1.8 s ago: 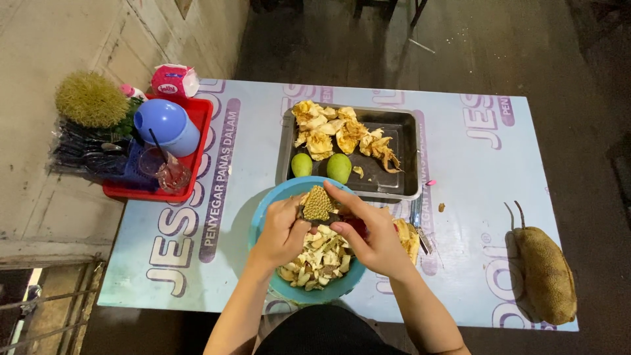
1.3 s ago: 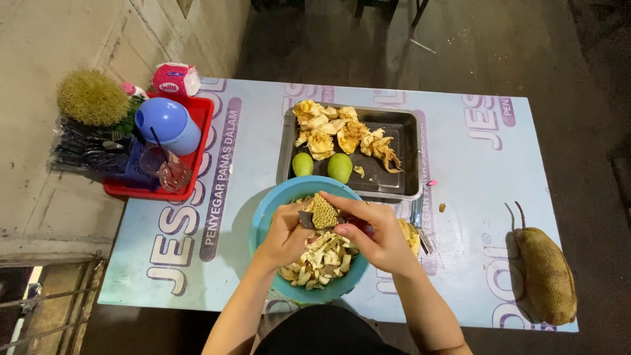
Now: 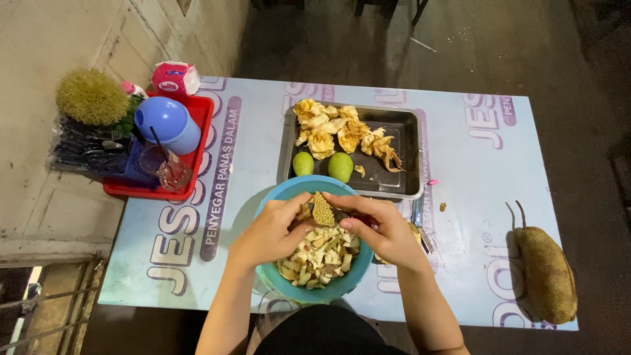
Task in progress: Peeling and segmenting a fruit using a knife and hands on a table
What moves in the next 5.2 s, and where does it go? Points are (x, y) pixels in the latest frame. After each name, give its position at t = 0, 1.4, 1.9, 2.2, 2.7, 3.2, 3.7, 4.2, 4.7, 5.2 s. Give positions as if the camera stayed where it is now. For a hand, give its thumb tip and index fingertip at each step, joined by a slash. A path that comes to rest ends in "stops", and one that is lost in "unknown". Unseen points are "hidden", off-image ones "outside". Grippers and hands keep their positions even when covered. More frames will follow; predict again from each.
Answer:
red-handled knife: (341, 216) (353, 225) (376, 204) (340, 220) (337, 236) (334, 224) (338, 218) (332, 213) (333, 225) (329, 219)
piece of jackfruit with bumpy rind: (315, 209) (325, 206) (288, 208) (292, 208) (309, 209) (315, 208) (318, 209) (312, 204) stops
left hand: (316, 223)/(317, 205) (315, 209)/(324, 214) (280, 215)/(296, 207) (282, 206)/(299, 208) (289, 201)/(308, 221) (302, 212)/(317, 226) (308, 210)/(317, 226) (308, 213)/(313, 214) (307, 212)/(309, 205) (310, 216)/(313, 204)
right hand: (340, 219)/(326, 197) (343, 213)/(336, 193) (366, 180)/(360, 169) (334, 219)/(327, 191) (331, 240)/(322, 203) (324, 226)/(322, 201) (334, 222)/(326, 203) (332, 217)/(321, 197) (335, 230)/(323, 191) (325, 220)/(319, 186)

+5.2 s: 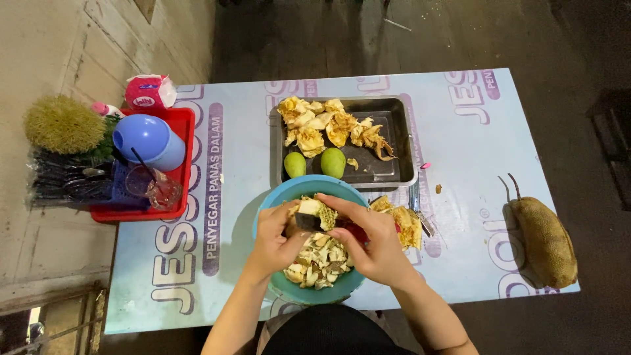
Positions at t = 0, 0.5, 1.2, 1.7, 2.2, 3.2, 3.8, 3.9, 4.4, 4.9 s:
red-handled knife: (333, 227) (340, 232) (339, 219) (347, 227) (351, 228) (369, 227) (360, 219) (359, 222) (357, 208) (358, 197)
piece of jackfruit with bumpy rind: (314, 212) (318, 218) (319, 214) (324, 217) (330, 221) (320, 232) (281, 194) (287, 191) (301, 202) (322, 219)
left hand: (312, 224)/(314, 211) (307, 227)/(311, 223) (324, 224)/(320, 222) (319, 227)/(316, 209) (316, 225)/(326, 217) (322, 231)/(334, 230) (253, 185)/(264, 175) (260, 184)/(271, 181) (295, 203)/(281, 172) (340, 233)/(336, 231)
right hand: (329, 228)/(318, 195) (345, 235)/(326, 211) (338, 225)/(324, 201) (342, 230)/(328, 201) (350, 230)/(337, 209) (351, 213)/(343, 203) (347, 199)/(335, 199) (344, 198)/(332, 195) (333, 203)/(336, 190) (330, 207)/(333, 181)

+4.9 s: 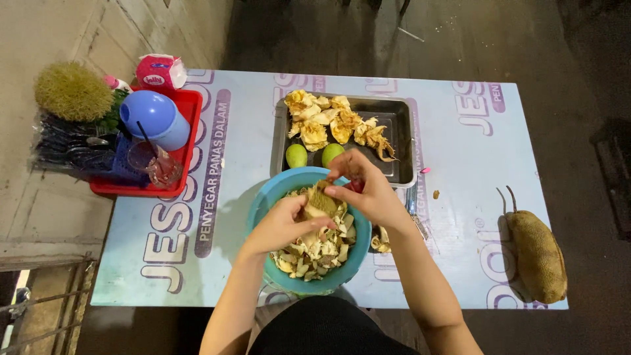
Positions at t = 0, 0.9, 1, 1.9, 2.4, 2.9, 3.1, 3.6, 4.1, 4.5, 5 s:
red-handled knife: (355, 184) (340, 211) (340, 211) (339, 221) (335, 220) (339, 207) (339, 202) (341, 204) (343, 209) (341, 213) (343, 216)
piece of jackfruit with bumpy rind: (317, 203) (314, 192) (314, 192) (315, 203) (317, 203) (312, 194) (311, 187) (315, 185) (322, 194) (319, 201) (318, 210)
left hand: (334, 218)/(330, 217) (315, 212)/(304, 222) (318, 210)/(305, 225) (329, 227)/(303, 246) (329, 218)/(318, 240) (326, 214)/(300, 228) (324, 209)/(302, 218) (304, 197)/(306, 204) (315, 211)/(314, 214) (314, 214)/(317, 219) (307, 219)/(317, 226)
right hand: (327, 191)/(332, 167) (337, 218)/(323, 183) (336, 219)/(325, 184) (335, 223)/(326, 200) (341, 219)/(330, 202) (343, 208)/(326, 196) (337, 204)/(323, 190) (334, 209)/(327, 166) (338, 212)/(323, 176) (337, 218)/(322, 183) (350, 219)/(331, 199)

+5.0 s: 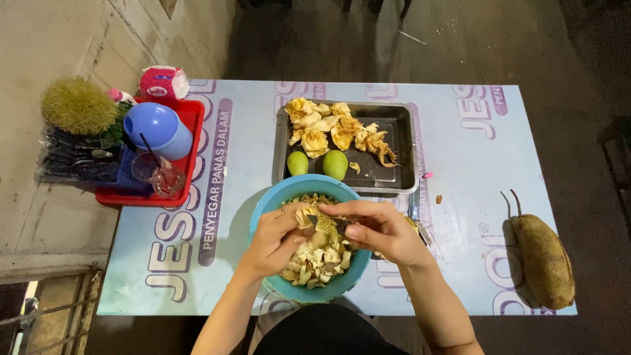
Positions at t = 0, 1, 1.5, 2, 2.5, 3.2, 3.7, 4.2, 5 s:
red-handled knife: (341, 226) (341, 217) (338, 217) (336, 220) (332, 211) (344, 216) (339, 213) (343, 212) (337, 211)
piece of jackfruit with bumpy rind: (315, 220) (317, 208) (316, 212) (314, 215) (315, 208) (309, 200) (309, 183) (313, 187) (306, 190)
left hand: (305, 230)/(315, 236) (308, 223)/(320, 215) (312, 221)/(318, 228) (303, 226)/(306, 234) (308, 213)/(305, 221) (308, 202)/(303, 221) (303, 197)/(308, 204) (302, 205)/(306, 215) (303, 212)/(309, 217)
right hand: (348, 229)/(329, 209) (337, 226)/(324, 189) (332, 224)/(321, 193) (331, 223)/(314, 196) (339, 214)/(325, 193) (343, 205)/(327, 179) (342, 219)/(333, 174) (345, 215)/(334, 177) (336, 216)/(324, 184)

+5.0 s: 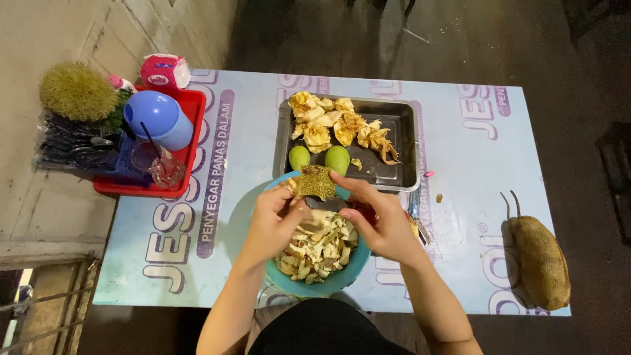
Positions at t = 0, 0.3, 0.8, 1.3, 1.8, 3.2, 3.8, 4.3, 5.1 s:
piece of jackfruit with bumpy rind: (312, 184) (314, 195) (316, 195) (318, 201) (315, 193) (312, 188) (318, 187) (321, 198) (316, 194)
left hand: (308, 206)/(313, 211) (321, 212)/(321, 219) (315, 212)/(300, 224) (329, 215)/(328, 224) (330, 205)/(326, 203) (330, 204)/(324, 195) (314, 202)/(315, 207) (317, 210)/(312, 217) (324, 215)/(323, 210)
right hand: (342, 211)/(331, 179) (341, 213)/(329, 180) (344, 214)/(331, 180) (342, 208)/(328, 186) (348, 202)/(337, 183) (337, 199)/(324, 173) (343, 202)/(332, 171) (343, 207)/(327, 183) (334, 203)/(324, 174)

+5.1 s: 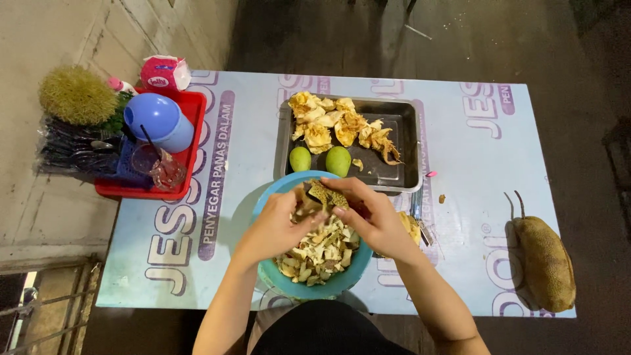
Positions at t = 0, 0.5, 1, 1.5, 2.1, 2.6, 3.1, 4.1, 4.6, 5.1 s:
red-handled knife: (343, 205) (348, 207) (352, 212) (347, 210) (347, 222) (344, 213) (348, 209) (361, 218) (359, 224) (352, 205)
piece of jackfruit with bumpy rind: (315, 198) (314, 195) (317, 204) (316, 204) (309, 199) (306, 200) (312, 200) (311, 201) (283, 190) (316, 197)
left hand: (324, 219)/(323, 213) (310, 208)/(315, 210) (302, 211)/(308, 222) (301, 205)/(308, 218) (317, 206)/(309, 217) (300, 206)/(304, 211) (303, 208)/(308, 212) (317, 200)/(320, 201) (266, 179)/(276, 175) (321, 200)/(319, 190)
right hand: (334, 208)/(323, 178) (342, 215)/(330, 177) (341, 215)/(325, 182) (339, 214)/(326, 187) (338, 208)/(322, 186) (335, 218)/(320, 184) (342, 211)/(328, 183) (358, 189)/(342, 166) (346, 210)/(335, 199) (343, 201)/(337, 178)

